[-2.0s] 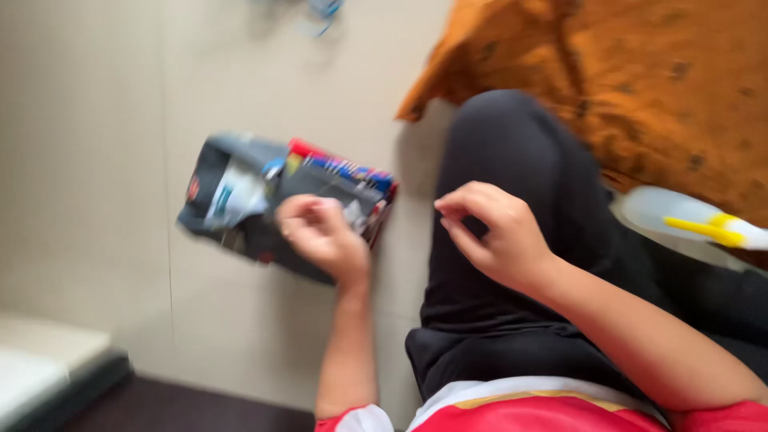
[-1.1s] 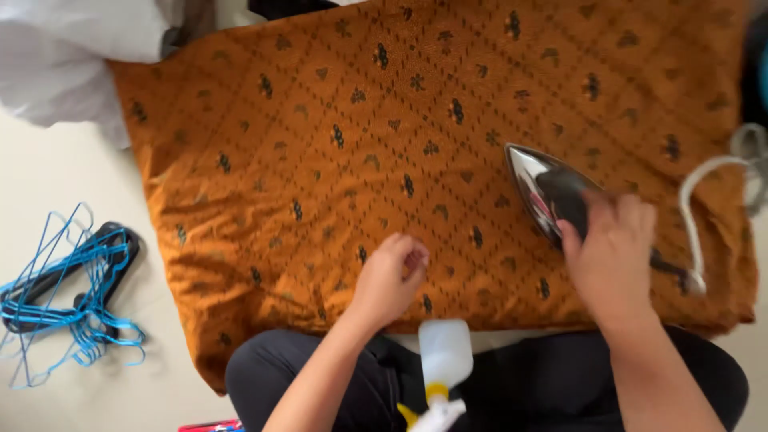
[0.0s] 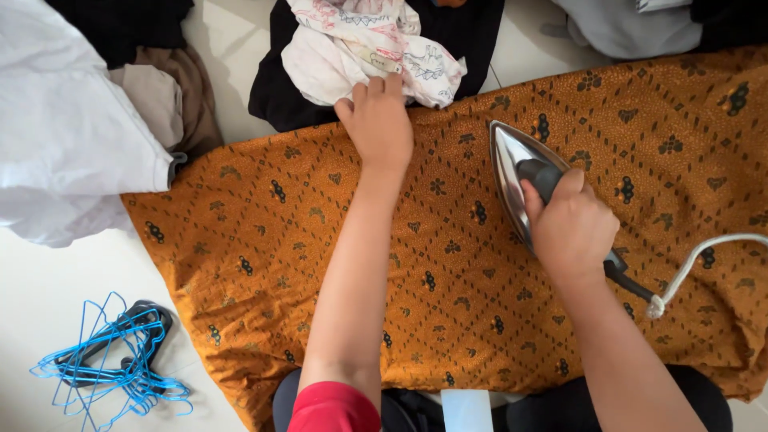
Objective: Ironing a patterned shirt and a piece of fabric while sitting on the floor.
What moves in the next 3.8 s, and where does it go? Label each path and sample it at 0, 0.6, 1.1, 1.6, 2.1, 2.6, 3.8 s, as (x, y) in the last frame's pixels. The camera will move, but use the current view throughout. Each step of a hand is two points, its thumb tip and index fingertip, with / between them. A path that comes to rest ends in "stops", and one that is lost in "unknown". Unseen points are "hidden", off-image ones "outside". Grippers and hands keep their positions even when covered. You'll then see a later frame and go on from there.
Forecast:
gray clothes iron: (546, 192) (552, 251) (622, 324) (640, 348) outside stops
white and pink patterned shirt: (370, 50) (424, 255) (389, 394) (387, 350) outside outside outside
left hand: (393, 93)/(395, 70) (412, 256)/(404, 234) (383, 424)/(367, 420) (409, 390)/(391, 375) outside outside outside
right hand: (525, 183)/(571, 189) (510, 233)/(552, 232) (588, 282)/(647, 265) (619, 293)/(660, 257) outside outside outside

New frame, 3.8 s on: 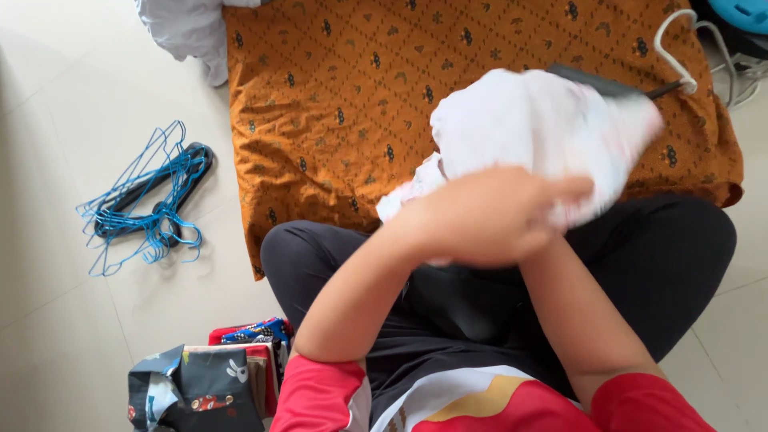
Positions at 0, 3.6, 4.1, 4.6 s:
white and pink patterned shirt: (528, 138) hidden hidden (393, 96)
right hand: (498, 128)/(518, 115) (526, 184)/(523, 159) (527, 177)/(523, 159) (504, 203)/(496, 182)

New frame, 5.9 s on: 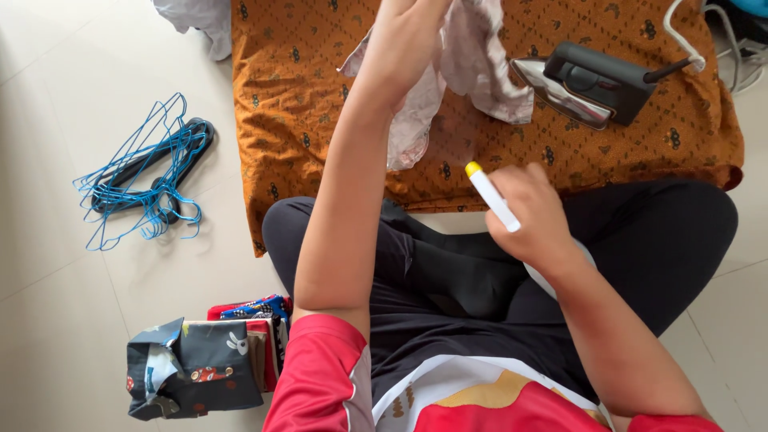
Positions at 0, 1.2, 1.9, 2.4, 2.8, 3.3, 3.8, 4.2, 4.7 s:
gray clothes iron: (590, 84) (590, 84) (590, 84) (590, 84) (590, 84) (590, 84) (590, 84) (568, 83) (497, 88)
spray bottle with yellow nozzle: (528, 234) (460, 221) stops
white and pink patterned shirt: (450, 72) (459, 103) (487, 106) (474, 132) (438, 77) (466, 120) (452, 149) (457, 154) (446, 167)
left hand: outside/(446, 13) (441, 113)/(444, 86) (411, 97)/(401, 95) (294, 55)/(269, 51) (204, 54)/(192, 77) (338, 84)/(330, 84) (420, 139)/(406, 105) (430, 156)/(417, 117) (382, 129)/(368, 127)
right hand: (499, 207)/(491, 194) (483, 218)/(480, 160) (587, 12)/(579, 37) unknown

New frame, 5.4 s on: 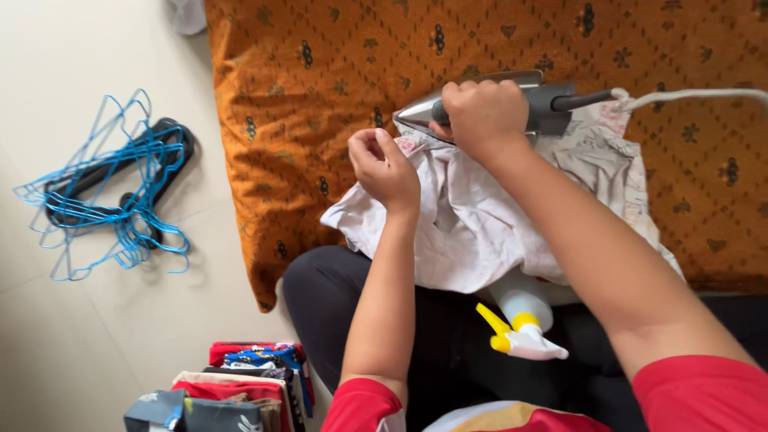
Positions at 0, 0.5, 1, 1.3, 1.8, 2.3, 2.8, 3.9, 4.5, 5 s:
gray clothes iron: (490, 110) (498, 129) (475, 117) (467, 117) (474, 122) (480, 123) (638, 142) (510, 128) (488, 134) (710, 145)
white and pink patterned shirt: (480, 204) (476, 212) (473, 208) (466, 209) (469, 211) (481, 218) (512, 219) (504, 218) (504, 218) (544, 222)
left hand: (379, 131)/(379, 136) (392, 156)/(377, 151) (382, 162)/(372, 167) (377, 160)/(367, 169) (395, 157)/(386, 171) (393, 154)/(384, 168) (419, 150)/(401, 151) (352, 146)/(352, 154) (376, 147)/(377, 149) (442, 165)/(446, 146)
right hand: (436, 129)/(462, 109) (448, 151)/(482, 135) (435, 147)/(458, 124) (429, 141)/(453, 117) (433, 151)/(457, 128) (431, 144)/(457, 122) (569, 160)/(617, 142) (454, 160)/(474, 138) (429, 143)/(451, 123) (614, 154)/(670, 127)

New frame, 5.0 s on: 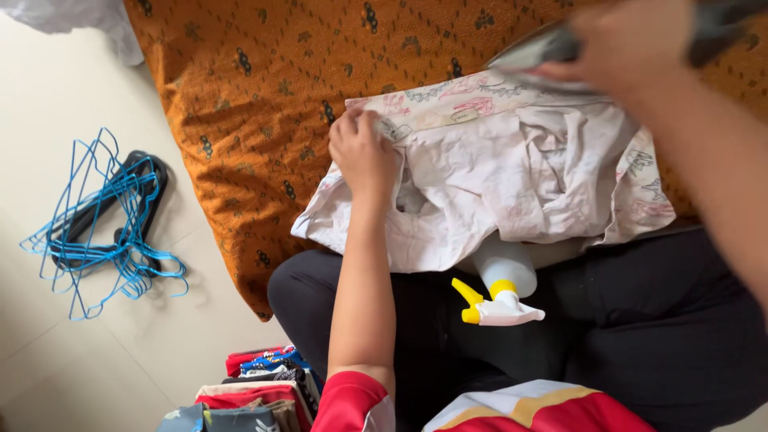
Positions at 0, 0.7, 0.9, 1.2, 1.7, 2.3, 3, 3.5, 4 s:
gray clothes iron: (606, 48) (728, 19) (728, 19) (728, 19) (728, 19) (728, 19) (677, 22) (502, 109) (433, 130)
white and pink patterned shirt: (486, 168) (478, 149) (467, 143) (455, 160) (464, 79) (414, 40) (405, 55) (408, 51) (407, 59)
left hand: (379, 137)/(375, 116) (365, 134)/(355, 119) (357, 139)/(351, 124) (338, 152)/(297, 113) (144, 21)/(137, 35) (339, 144)/(342, 136) (344, 135)/(334, 133) (341, 135)/(337, 134) (309, 134)/(302, 132)
right hand: (545, 79)/(594, 35) (560, 58)/(550, 51) (502, 64)/(496, 51) (520, 77)/(515, 69) outside (549, 85)/(546, 78) (676, 5)/outside (454, 131)/(493, 108) (408, 153)/(433, 129)

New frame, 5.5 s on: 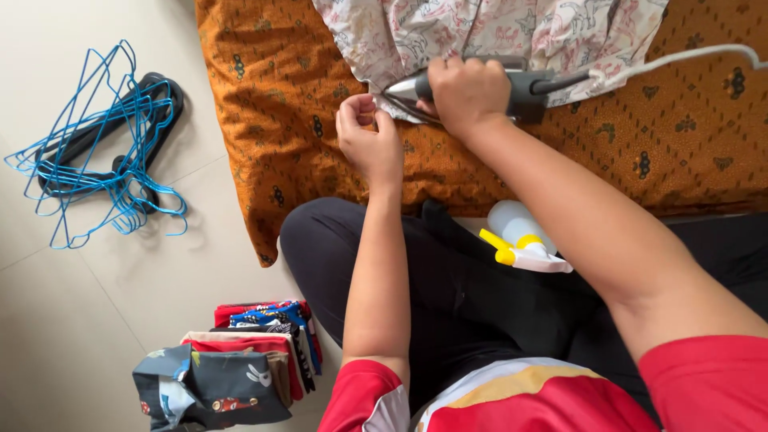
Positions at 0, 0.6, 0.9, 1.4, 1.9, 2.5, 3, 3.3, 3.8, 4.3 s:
gray clothes iron: (470, 91) (636, 82) (738, 81) (744, 87) (711, 101) (723, 120) stops
white and pink patterned shirt: (486, 36) (470, 44) (475, 40) (482, 36) (467, 28) (470, 28) (441, 84) (444, 108) (502, 218) (402, 229)
left hand: (377, 111)/(370, 102) (403, 133)/(386, 100) (408, 133)/(379, 92) (392, 119)/(373, 106) (428, 134)/(422, 126) (393, 126)/(404, 106) (430, 211)/(412, 136) (449, 215)/(423, 128) unknown
right hand: (421, 108)/(445, 83) (551, 108)/(595, 101) (634, 90)/(704, 77) (713, 49)/outside (664, 89)/(767, 21) (513, 133)/(512, 125) (498, 203)/(520, 161) (646, 153)/(652, 146) outside (664, 316)/(650, 315)

